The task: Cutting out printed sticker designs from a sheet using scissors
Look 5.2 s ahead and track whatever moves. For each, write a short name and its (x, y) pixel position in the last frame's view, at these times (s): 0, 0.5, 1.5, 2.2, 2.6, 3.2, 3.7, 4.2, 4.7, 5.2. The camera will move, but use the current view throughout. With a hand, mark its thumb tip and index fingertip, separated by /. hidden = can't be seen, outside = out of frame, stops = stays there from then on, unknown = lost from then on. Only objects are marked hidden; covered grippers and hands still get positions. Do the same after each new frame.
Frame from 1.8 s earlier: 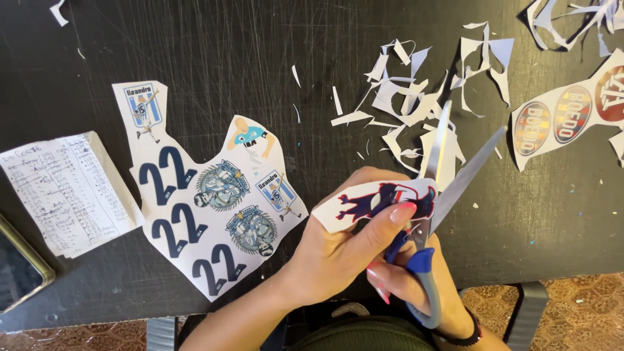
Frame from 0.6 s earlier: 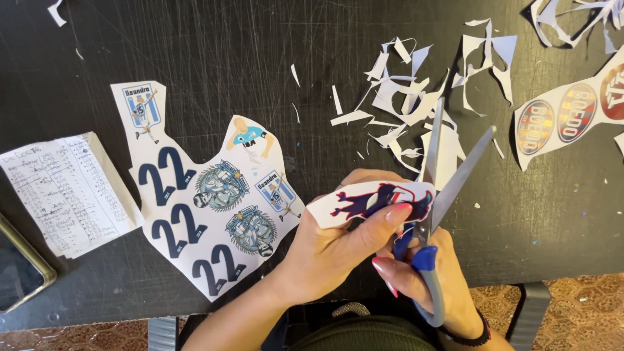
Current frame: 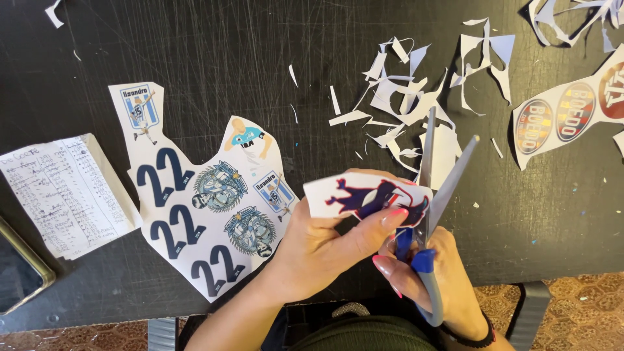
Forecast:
scissors with blue and gray handles: (419, 232) (420, 235) (411, 216) (409, 219) (410, 218) (414, 219) (406, 232) (396, 242) (401, 238) (401, 239)
navy and red cartoon sticker: (372, 198) (372, 195) (375, 158) (387, 151) (389, 154) (390, 159) (422, 160) (423, 186) (429, 184) (428, 187)
left hand: (396, 216)/(412, 198) (393, 212)/(402, 214) (384, 200)/(403, 186) (382, 194)/(389, 215) (383, 197)/(389, 216) (389, 201)/(394, 218) (373, 192)/(380, 190) (367, 193)/(364, 199) (367, 201)/(374, 201) (374, 200)/(373, 205)
right hand: (377, 256)/(402, 282) (375, 256)/(399, 280) (371, 244)/(397, 277) (368, 260)/(381, 277) (368, 255)/(386, 277) (370, 249)/(390, 280) (366, 265)/(390, 281) (361, 276)/(385, 288) (363, 269)/(395, 289) (366, 269)/(391, 287)

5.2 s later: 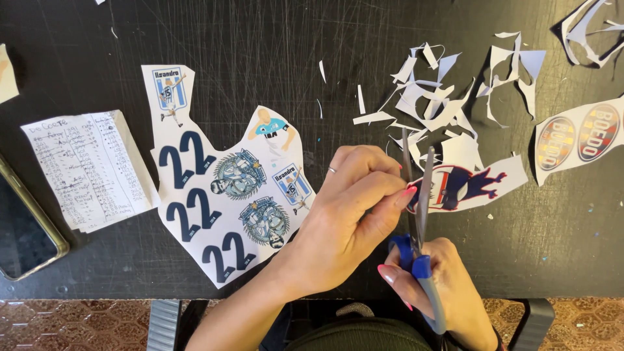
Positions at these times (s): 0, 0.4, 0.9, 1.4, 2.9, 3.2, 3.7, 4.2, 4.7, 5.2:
scissors with blue and gray handles: (416, 241) (416, 239) (421, 239) (422, 238) (453, 232) (464, 230) (420, 243) (417, 245) (422, 243) (438, 241)
navy and red cartoon sticker: (460, 186) (458, 178) (462, 180) (463, 171) (474, 157) (482, 154) (424, 183) (426, 189) (430, 182) (419, 194)
left hand: (404, 194)/(401, 200) (402, 194)/(402, 198) (406, 201)/(405, 207) (407, 204)/(411, 209) (423, 216)/(418, 213) (392, 188)/(372, 120) (404, 198)/(387, 217) (406, 200)/(382, 223) (410, 203)/(389, 224) (427, 219)/(395, 254)
right hand: (379, 267)/(402, 288) (376, 271)/(397, 289) (379, 278)/(398, 297) (373, 273)/(399, 300) (400, 263)/(413, 283) (417, 268)/(418, 279) (395, 293)/(401, 297) (385, 287)/(402, 292) (385, 286)/(398, 291) (400, 289)/(396, 291)

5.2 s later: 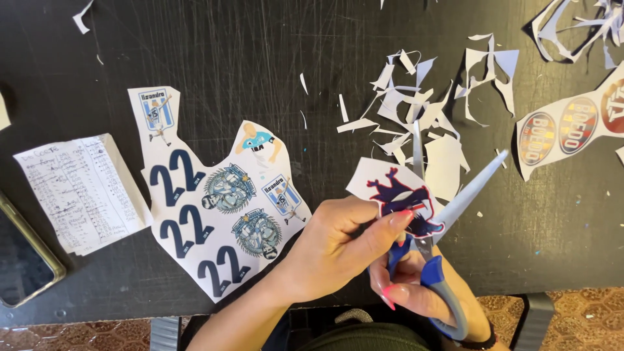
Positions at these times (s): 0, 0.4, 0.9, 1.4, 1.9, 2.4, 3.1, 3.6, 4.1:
scissors with blue and gray handles: (424, 242) (428, 243) (432, 245) (430, 242) (430, 243) (430, 247) (426, 245) (453, 217) (538, 202)
navy and red cartoon sticker: (398, 198) (401, 206) (403, 206) (402, 193) (402, 194) (401, 195) (399, 197) (399, 194) (411, 181)
left hand: (406, 222)/(380, 259) (413, 227)/(412, 266) (412, 233)/(415, 264) (402, 218)/(390, 260) (399, 220)/(390, 256) (397, 224)/(391, 258) (398, 224)/(387, 256) (396, 221)/(383, 247) (402, 211)/(391, 233)
right hand: (389, 292)/(388, 294) (376, 271)/(380, 265) (379, 263)/(389, 247) (383, 270)/(405, 286) (385, 271)/(404, 282) (387, 268)/(406, 280) (380, 263)/(401, 289) (399, 250)/(409, 285) (418, 200)/(427, 210)

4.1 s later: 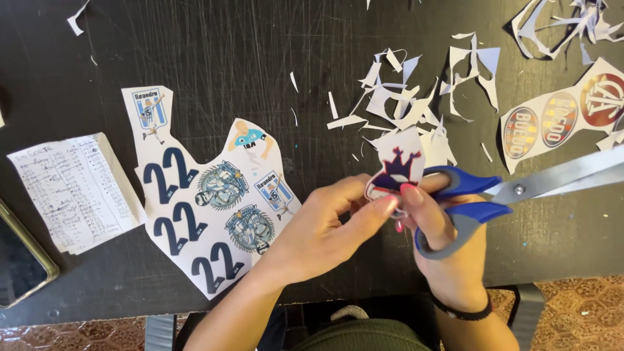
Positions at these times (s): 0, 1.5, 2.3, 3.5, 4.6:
scissors with blue and gray handles: (518, 190) (520, 193) (398, 212) (405, 221) (401, 242)
navy and red cartoon sticker: (397, 174) (398, 177) (387, 165) (398, 169) (391, 193)
left hand: (388, 201)/(379, 224) (380, 196)/(371, 226) (362, 183)/(344, 218) (360, 188)/(373, 205) (353, 190)/(362, 194)
right hand: (405, 191)/(414, 202) (410, 195)/(415, 225) (356, 249)/(351, 265) (359, 250)/(369, 269) (367, 277)/(390, 288)

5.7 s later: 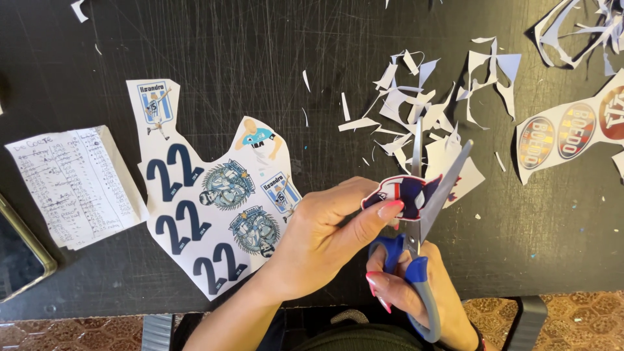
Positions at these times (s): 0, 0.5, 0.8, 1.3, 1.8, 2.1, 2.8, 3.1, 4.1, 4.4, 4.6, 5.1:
scissors with blue and gray handles: (413, 240) (407, 241) (412, 237) (416, 239) (402, 233) (400, 234) (406, 232) (407, 232) (408, 240) stops
navy and red cartoon sticker: (411, 195) (396, 199) (406, 198) (412, 205) (409, 201) (408, 203) (413, 205) (414, 205) (401, 218) (403, 222) (400, 229) (404, 236)
left hand: (391, 208)/(391, 225) (385, 201)/(390, 209) (395, 209)/(389, 232) (399, 215)/(398, 236) (398, 211)/(403, 232) (397, 211)/(401, 230) (404, 217)/(407, 236) (405, 218)/(413, 237) (385, 197)/(356, 225) (392, 203)/(357, 233) (390, 204)/(374, 235) (392, 210)/(375, 247)
right hand: (368, 276)/(379, 294) (368, 277)/(384, 293) (378, 282)/(378, 292) (370, 273)/(381, 288) (364, 254)/(371, 252) (365, 251)/(380, 262) (369, 250)/(375, 252) (374, 249)/(377, 251) (373, 274)/(382, 292) (377, 272)/(384, 285) (371, 272)/(377, 275) (368, 263)/(366, 281)

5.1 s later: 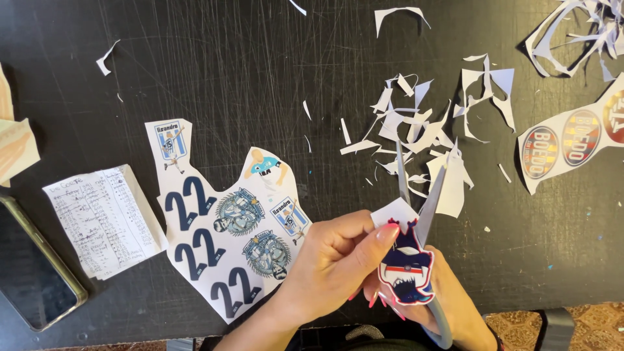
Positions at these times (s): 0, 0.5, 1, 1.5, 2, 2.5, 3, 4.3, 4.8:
scissors with blue and gray handles: (413, 255) (415, 257) (419, 252) (422, 251) (419, 257) (417, 257) (408, 267) (428, 247) (423, 252)
navy and red cartoon sticker: (404, 254) (423, 264) (443, 267) (444, 267) (413, 253) (404, 252) (381, 248) (406, 236) (390, 222)
left hand: (390, 230)/(377, 266) (391, 232)/(378, 267) (403, 241)/(397, 271) (402, 239)/(390, 276) (390, 225)/(372, 254) (385, 222)/(387, 241) (374, 217)/(372, 234) (403, 238)/(397, 263) (384, 226)/(383, 235)
right hand: (375, 281)/(375, 298) (377, 294)/(380, 287) (374, 285)/(377, 275) (378, 275)/(384, 262) (378, 282)/(406, 297) (378, 284)/(401, 301) (378, 296)/(407, 308) (377, 277)/(399, 306) (381, 288)/(392, 301)

